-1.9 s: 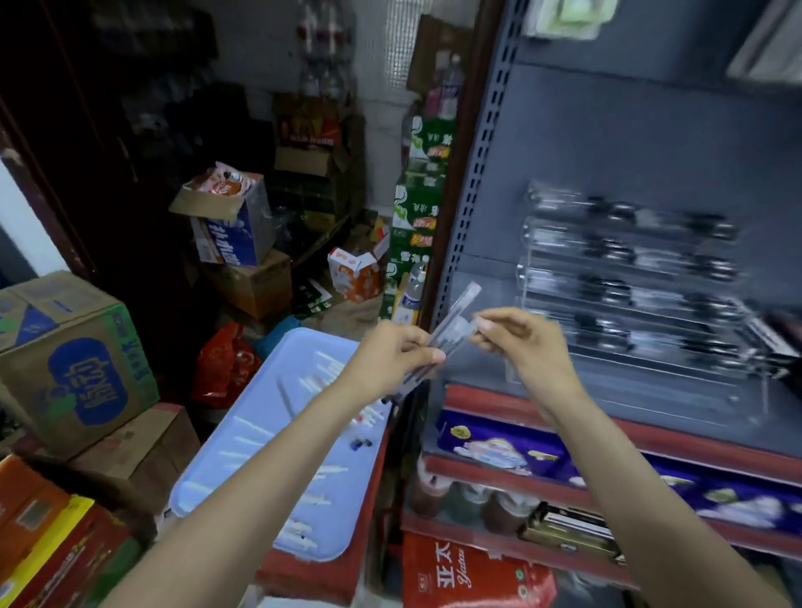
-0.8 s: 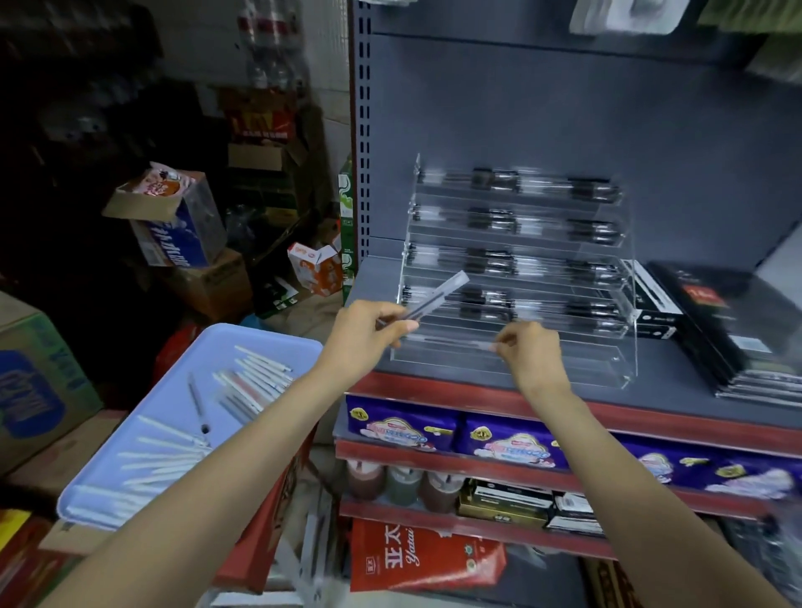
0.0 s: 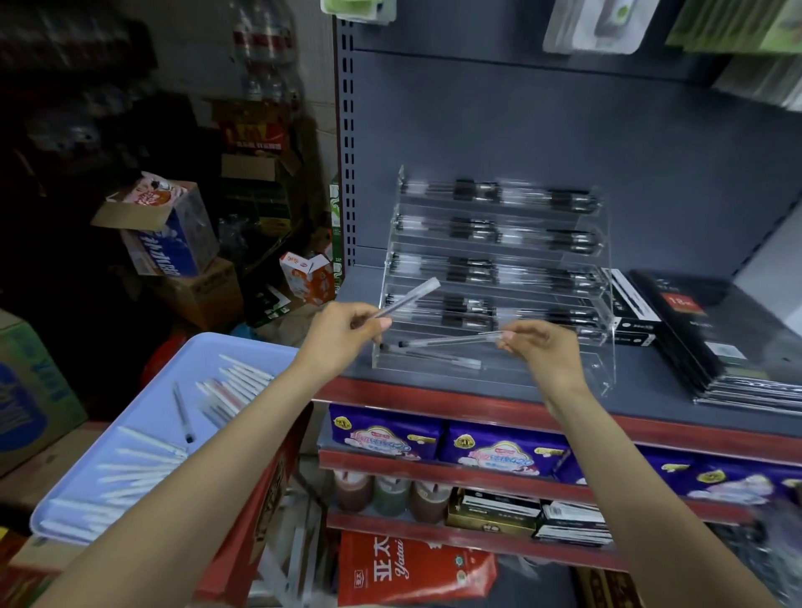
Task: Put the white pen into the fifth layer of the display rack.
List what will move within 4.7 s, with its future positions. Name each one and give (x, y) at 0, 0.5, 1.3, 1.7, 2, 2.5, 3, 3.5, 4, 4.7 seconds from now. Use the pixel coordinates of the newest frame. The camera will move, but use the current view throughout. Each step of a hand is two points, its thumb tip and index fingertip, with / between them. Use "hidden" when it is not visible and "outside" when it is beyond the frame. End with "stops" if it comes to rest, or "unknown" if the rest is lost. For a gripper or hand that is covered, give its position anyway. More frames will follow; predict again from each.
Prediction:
translucent gel pen: (454, 340) (436, 356) hidden hidden hidden hidden hidden hidden hidden hidden
translucent gel pen: (396, 305) (423, 321) (432, 356) (423, 353) hidden hidden hidden hidden hidden hidden
translucent gel pen: (219, 422) (219, 422) (219, 422) (219, 422) (219, 422) (219, 422) (212, 425) (221, 334) (331, 329) (430, 354)
translucent gel pen: (182, 412) (182, 412) (182, 412) (182, 412) (182, 412) (183, 408) (184, 403) (197, 335) (333, 320) (418, 318)
left hand: (390, 315)/(387, 333) (402, 327)/(404, 327) (380, 332)/(371, 315) (379, 335)/(373, 324) (335, 347)/(334, 338) (168, 414)/(183, 406) (180, 410)/(151, 416) (176, 359)/(174, 366) (297, 344)/(286, 345) (390, 333)/(388, 331)
right hand: (503, 336)/(502, 330) (476, 357)/(476, 360) (469, 352)/(468, 354) (458, 354)/(454, 355) (384, 339)/(377, 334) (225, 410)/(223, 405) (229, 430)/(234, 431) (196, 356)/(195, 357) (377, 304)/(373, 297) (467, 355)/(465, 357)

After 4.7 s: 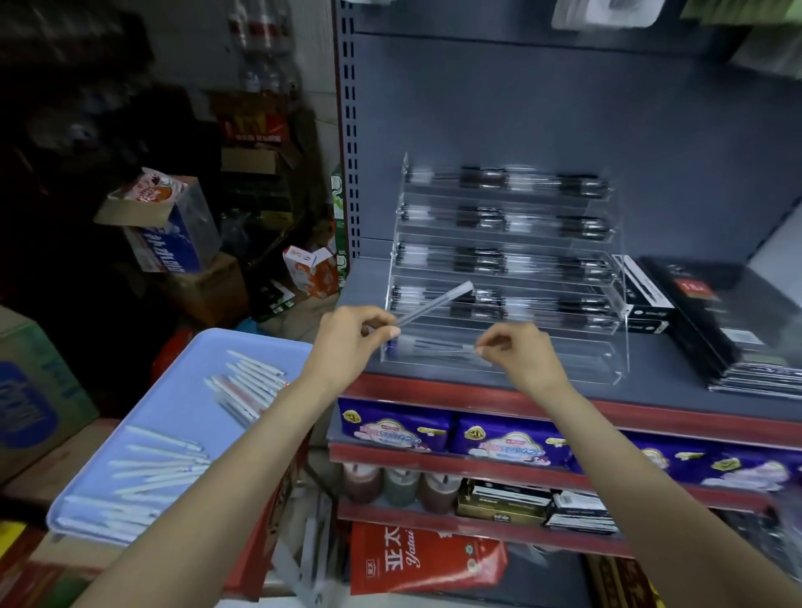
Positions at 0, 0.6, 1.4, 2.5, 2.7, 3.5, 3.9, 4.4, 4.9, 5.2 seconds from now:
translucent gel pen: (426, 310) (447, 327) (422, 338) hidden hidden hidden hidden hidden hidden hidden
translucent gel pen: (232, 409) (232, 409) (232, 409) (232, 409) (227, 407) (276, 324) (421, 308) (437, 342) hidden hidden
translucent gel pen: (237, 406) (237, 406) (237, 406) (237, 406) (234, 404) (279, 310) (372, 284) (395, 299) (434, 327) (444, 342)
left hand: (398, 326)/(396, 323) (410, 324)/(410, 310) (383, 330)/(382, 311) (196, 426)/(219, 394) (193, 416)/(209, 395) (271, 321)/(273, 330) (362, 291)/(365, 289) (383, 308)/(383, 297) (418, 329)/(421, 313) (387, 318)/(366, 293)
right hand: (477, 346)/(475, 348) (494, 323)/(488, 319) (457, 337)/(455, 328) (244, 429)/(259, 421) (238, 427)/(240, 427) (292, 301)/(296, 285) (468, 301)/(465, 296) (476, 339)/(477, 341) (471, 322)/(465, 312) (494, 338)/(489, 336)

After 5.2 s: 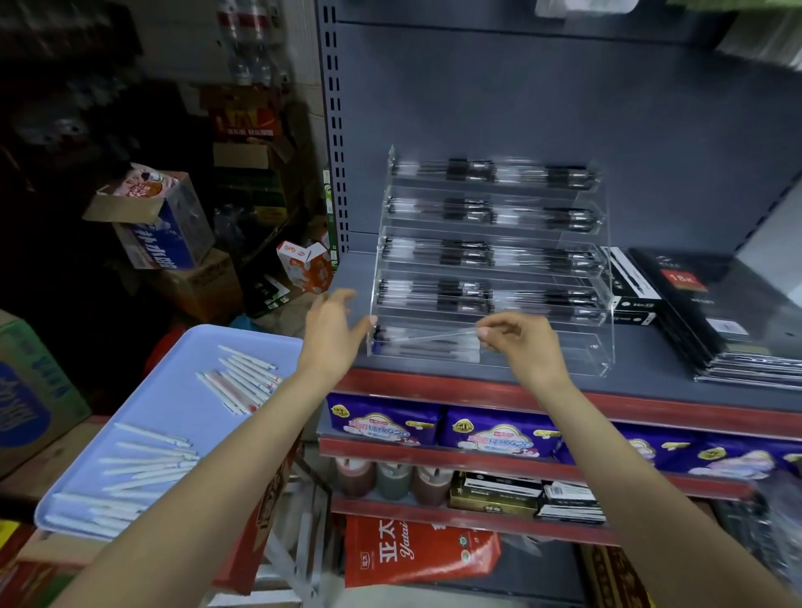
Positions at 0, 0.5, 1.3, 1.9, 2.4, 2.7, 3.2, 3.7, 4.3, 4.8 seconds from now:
red gel pen: (234, 390) (234, 390) (234, 390) (232, 388) (223, 362) (206, 319) (368, 315) (432, 337) (421, 338) (430, 341)
left hand: (373, 312)/(353, 287) (371, 326)/(366, 313) (186, 400)/(203, 383) (192, 390)/(205, 387) (192, 353)/(168, 327) (194, 328)/(209, 327) (335, 312)/(340, 310) (370, 326)/(364, 310) (366, 327)/(364, 313) (276, 349)/(282, 338)
right hand: (481, 331)/(476, 329) (455, 338)/(454, 339) (228, 389)/(230, 385) (236, 397)/(237, 401) (238, 374)/(230, 375) (220, 351)/(216, 349) (396, 311)/(393, 306) (469, 333)/(466, 332) (466, 333)/(453, 340) (307, 352)/(292, 347)

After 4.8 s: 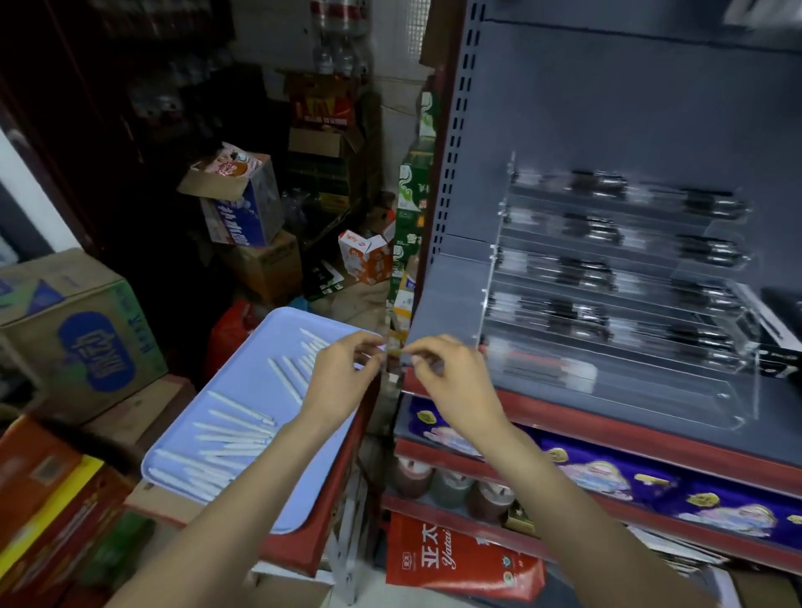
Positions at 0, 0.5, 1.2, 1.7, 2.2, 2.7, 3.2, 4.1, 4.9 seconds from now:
white pen: (297, 377) (297, 377) (293, 351) (350, 297) (508, 304) (538, 342) stops
white pen: (284, 381) (284, 381) (266, 357) (325, 297) (466, 299) (505, 317) (524, 331) (536, 353) (532, 352)
left hand: (381, 349)/(386, 338) (268, 397)/(289, 371) (275, 361)/(275, 367) (345, 309)/(339, 321) (474, 304)/(477, 283) (510, 322)/(510, 307) (512, 331)/(523, 317) (503, 337)/(528, 325) (284, 369)/(292, 361)
right hand: (417, 358)/(401, 350) (304, 392)/(312, 373) (295, 373)/(297, 373) (364, 299)/(373, 282) (554, 301)/(549, 297) (584, 348)/(581, 347) (576, 333)/(570, 322) (574, 355)/(569, 351) (327, 372)/(324, 364)

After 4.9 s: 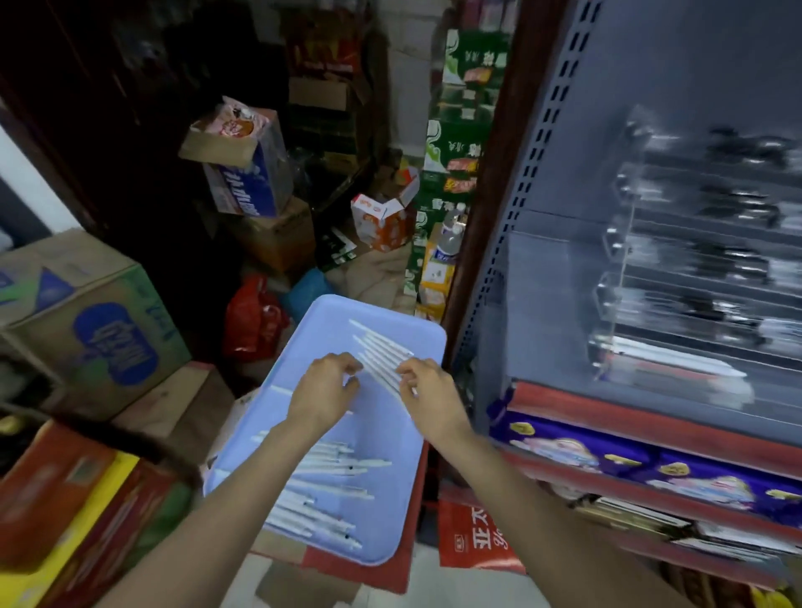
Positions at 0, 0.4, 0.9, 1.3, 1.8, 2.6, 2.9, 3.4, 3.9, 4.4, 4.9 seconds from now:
white pen: (380, 375) (380, 375) (363, 373) (384, 328) (660, 338) (672, 376) (680, 382) (680, 382) (680, 382) (680, 382) hidden
white pen: (383, 369) (383, 369) (358, 370) (371, 309) (633, 314) (664, 340) (673, 352) (651, 363) (675, 369) (675, 369) hidden
left hand: (351, 376)/(357, 365) (350, 389)/(364, 357) (335, 375)/(339, 370) (383, 317)/(388, 331) (655, 331)/(655, 340) (674, 349)/(681, 343) (680, 354)/(687, 346) (649, 355)/(659, 344) (549, 357)/(549, 340) (345, 374)/(355, 355) (351, 374)/(370, 350)
right hand: (404, 380)/(397, 369) (388, 391)/(396, 377) (368, 393)/(373, 400) (392, 331)/(399, 327) (710, 329)/(726, 330) (749, 389)/(735, 385) (769, 364)/(756, 339) (726, 375)/(713, 370) (628, 359)/(602, 343) (403, 374)/(399, 353) (392, 384)/(400, 373)

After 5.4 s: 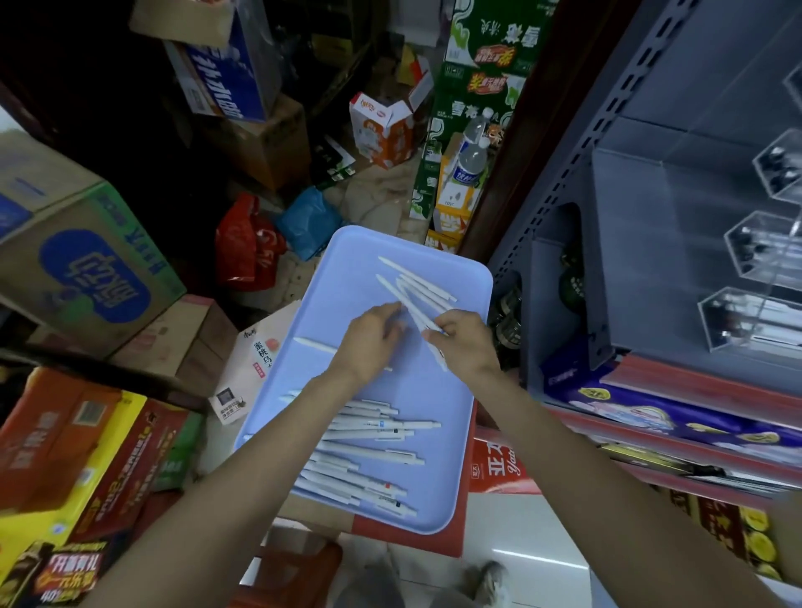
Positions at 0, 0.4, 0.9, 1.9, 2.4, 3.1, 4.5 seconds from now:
white pen: (414, 311) (485, 245) outside outside outside outside hidden
white pen: (424, 332) (490, 284) outside outside outside outside hidden
left hand: (397, 320)/(404, 303) (499, 269)/(505, 273) outside outside outside outside (324, 376)/(325, 373)
right hand: (425, 330)/(428, 341) (490, 301)/(489, 308) outside outside outside outside (403, 370)/(407, 371)

